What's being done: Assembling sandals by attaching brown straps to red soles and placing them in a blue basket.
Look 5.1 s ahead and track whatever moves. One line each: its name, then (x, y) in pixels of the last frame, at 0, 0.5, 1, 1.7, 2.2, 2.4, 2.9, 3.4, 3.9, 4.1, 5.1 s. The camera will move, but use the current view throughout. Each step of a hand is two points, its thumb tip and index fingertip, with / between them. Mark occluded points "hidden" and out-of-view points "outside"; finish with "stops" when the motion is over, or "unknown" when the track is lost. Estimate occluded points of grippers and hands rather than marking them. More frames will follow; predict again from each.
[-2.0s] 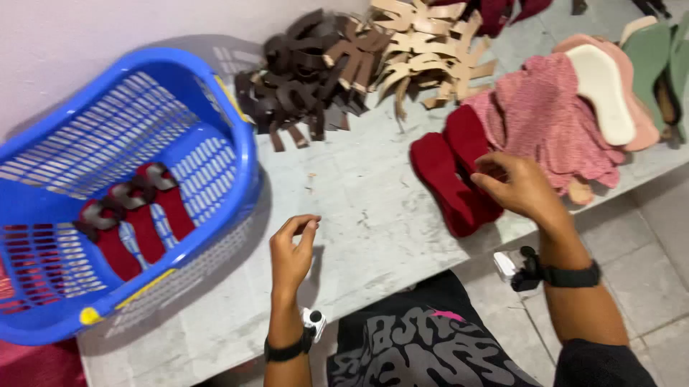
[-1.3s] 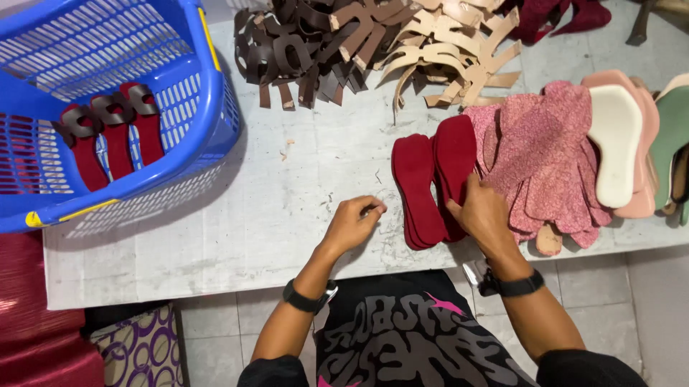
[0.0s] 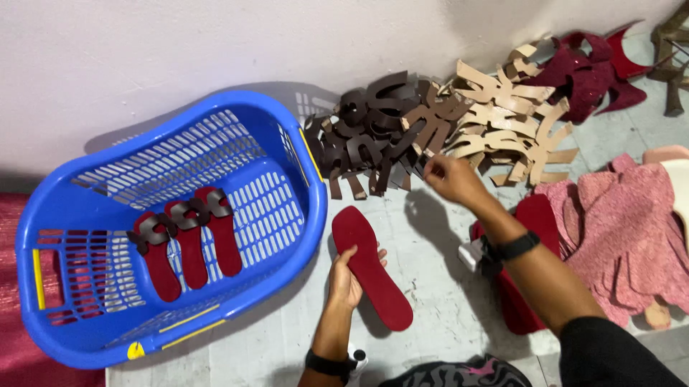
red sandal sole: (371, 270) (370, 272) (367, 266) (364, 276) (398, 286) (409, 310) (420, 361) (425, 368) (430, 370) (429, 368) (417, 379)
dark brown H-shaped strap: hidden hidden (379, 116) (366, 112) (393, 262) (404, 284) (415, 332) (427, 326) (431, 340) (434, 338) (420, 340)
left hand: (354, 246)/(367, 239) (360, 250)/(363, 245) (357, 245)/(363, 240) (354, 255)/(355, 244) (382, 258)/(378, 237) (392, 275)/(397, 260) (397, 321)/(415, 305) (377, 332)/(426, 327) (425, 352)/(422, 328) (425, 354)/(423, 333) (404, 332)/(391, 300)
right hand: (429, 175)/(427, 173) (397, 129)/(398, 115) (368, 121)/(380, 103) (368, 122)/(377, 119) (419, 269)/(422, 270) (421, 291)/(427, 285) (426, 340)/(430, 313) (428, 346)/(440, 315) (435, 349)/(445, 340) (437, 344)/(444, 336) (428, 358)/(445, 348)

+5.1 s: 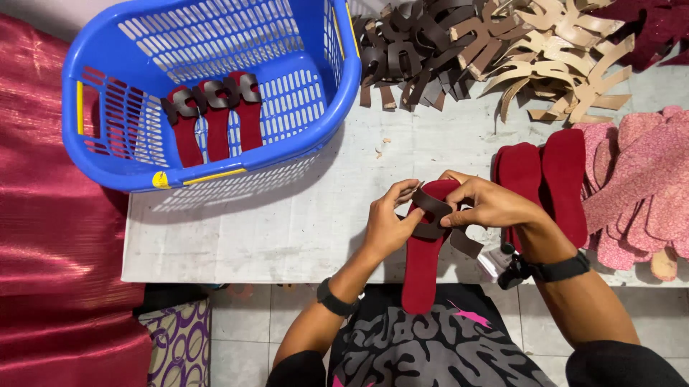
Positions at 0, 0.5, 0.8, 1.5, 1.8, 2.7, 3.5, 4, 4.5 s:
red sandal sole: (425, 247) (419, 240) (415, 236) (413, 230) (406, 225) stops
dark brown H-shaped strap: (436, 216) (429, 210) (423, 206) (420, 200) (408, 193) (412, 191) (413, 198) stops
left hand: (422, 210)/(415, 181) (416, 199)/(413, 180) (412, 193)/(411, 183) (408, 185)/(404, 186) (394, 182)/(394, 181) (396, 178)/(394, 179) (399, 178)/(397, 184) (403, 179)/(397, 186) (405, 178)/(406, 170)
right hand: (442, 227)/(458, 223) (433, 220)/(446, 218) (427, 215)/(442, 210) (420, 204)/(437, 199) (429, 170)/(432, 156) (440, 161)/(434, 152) (438, 168)/(426, 172) (428, 171)/(429, 178) (419, 174)/(413, 173)

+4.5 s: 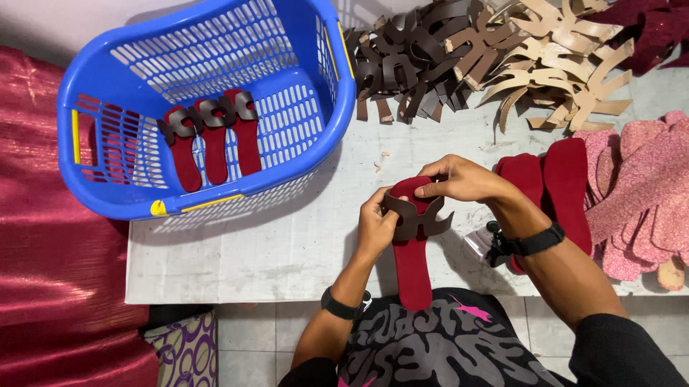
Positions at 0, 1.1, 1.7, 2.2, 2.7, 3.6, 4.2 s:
red sandal sole: (411, 243) (411, 244) (413, 249) (414, 258) (415, 263) (441, 261) (487, 261)
dark brown H-shaped strap: (417, 218) (415, 217) (417, 223) (419, 232) (422, 237) (451, 232) (499, 231)
left hand: (405, 198)/(406, 190) (405, 201)/(403, 199) (408, 206)/(409, 197) (410, 214)/(410, 215) (415, 221)/(415, 218) (424, 224)/(429, 224) (473, 249)/(465, 223)
right hand: (418, 194)/(412, 192) (418, 194)/(418, 195) (421, 199)/(420, 200) (423, 210)/(422, 211) (429, 215)/(427, 217) (452, 218)/(443, 213) (503, 212)/(494, 209)

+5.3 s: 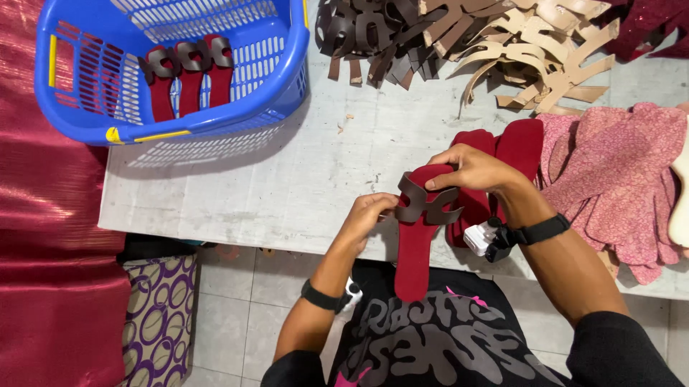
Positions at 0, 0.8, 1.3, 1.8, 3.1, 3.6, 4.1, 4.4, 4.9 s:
red sandal sole: (417, 233) (430, 229) (433, 223) (435, 216) (436, 211) (436, 212) (430, 189) (425, 161) (431, 172)
dark brown H-shaped strap: (426, 205) (435, 204) (436, 197) (439, 190) (445, 186) (446, 188) (432, 163) (415, 138) (423, 145)
left hand: (394, 201)/(402, 204) (411, 207)/(417, 202) (411, 201)/(418, 196) (414, 193)/(427, 188) (421, 187)/(428, 183) (419, 189)/(431, 184) (411, 170)/(418, 163) (398, 148)/(404, 138) (403, 161)/(408, 152)
right hand: (430, 187)/(422, 183) (434, 184)/(428, 180) (437, 180)/(433, 177) (441, 171)/(437, 168) (449, 167)/(442, 163) (449, 169)/(441, 165) (482, 107)/(458, 117) (467, 147)/(471, 122) (456, 155)/(457, 123)

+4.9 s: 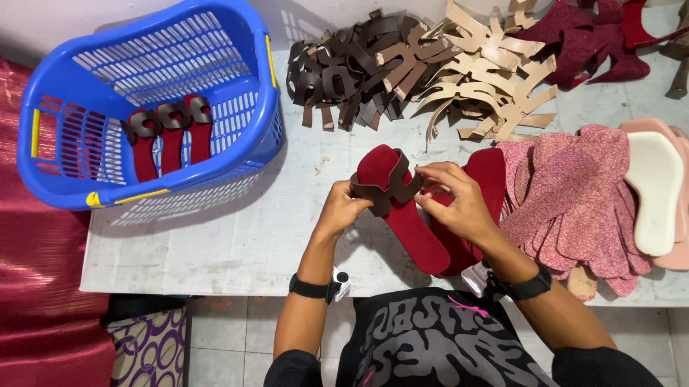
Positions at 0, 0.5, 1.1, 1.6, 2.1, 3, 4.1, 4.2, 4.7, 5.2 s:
red sandal sole: (401, 212) (407, 213) (412, 212) (422, 210) (426, 209) (422, 215) (404, 252) (403, 254) (397, 251) (395, 252)
dark brown H-shaped strap: (389, 189) (386, 189) (390, 187) (403, 188) (407, 188) (405, 196) (382, 228) (377, 225) stops
left hand: (374, 203)/(377, 194) (377, 202)/(380, 194) (380, 201)/(383, 195) (393, 202)/(395, 196) (399, 203)/(401, 195) (394, 209)/(395, 200) (369, 244)/(372, 234) (366, 237)/(366, 228) stops
right hand: (418, 198)/(415, 169) (414, 203)/(414, 176) (418, 197)/(416, 172) (425, 188)/(420, 179) (430, 186)/(424, 181) (422, 198)/(416, 199) (397, 225)/(391, 226) (391, 226)/(385, 227) (387, 228)/(381, 229) (390, 232)/(383, 233)

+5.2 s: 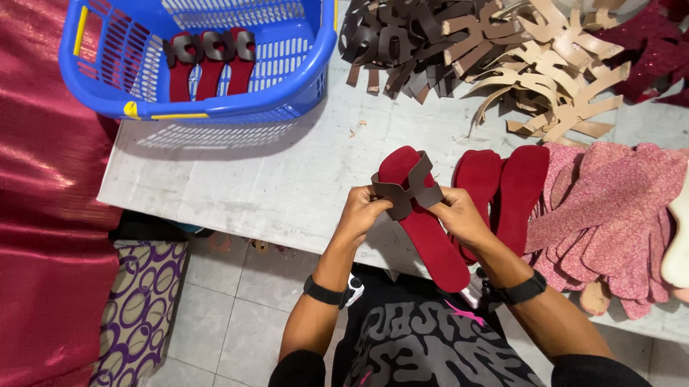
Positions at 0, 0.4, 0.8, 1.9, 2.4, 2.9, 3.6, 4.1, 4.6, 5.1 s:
red sandal sole: (422, 220) (417, 219) (370, 205) (216, 166) (222, 139) (208, 119) outside (230, 42) (258, 64) (268, 81)
dark brown H-shaped strap: (408, 190) (402, 190) (358, 178) (213, 136) (220, 113) (204, 75) outside (224, 14) (255, 40) (267, 58)
left hand: (394, 202)/(398, 196) (384, 201)/(390, 192) (343, 186)/(347, 175) (193, 140)/(199, 136) (196, 106)/(202, 89) (176, 72)/(186, 61) outside (212, 21)/(221, 17) (235, 40)/(247, 39) (236, 42)/(244, 52)
right hand: (422, 199)/(415, 199) (416, 191)/(408, 185) (374, 179)/(373, 175) (233, 125)/(230, 111) (237, 91)/(235, 84) (227, 65)/(222, 53) outside outside (263, 32)/(263, 30) (282, 55)/(290, 56)

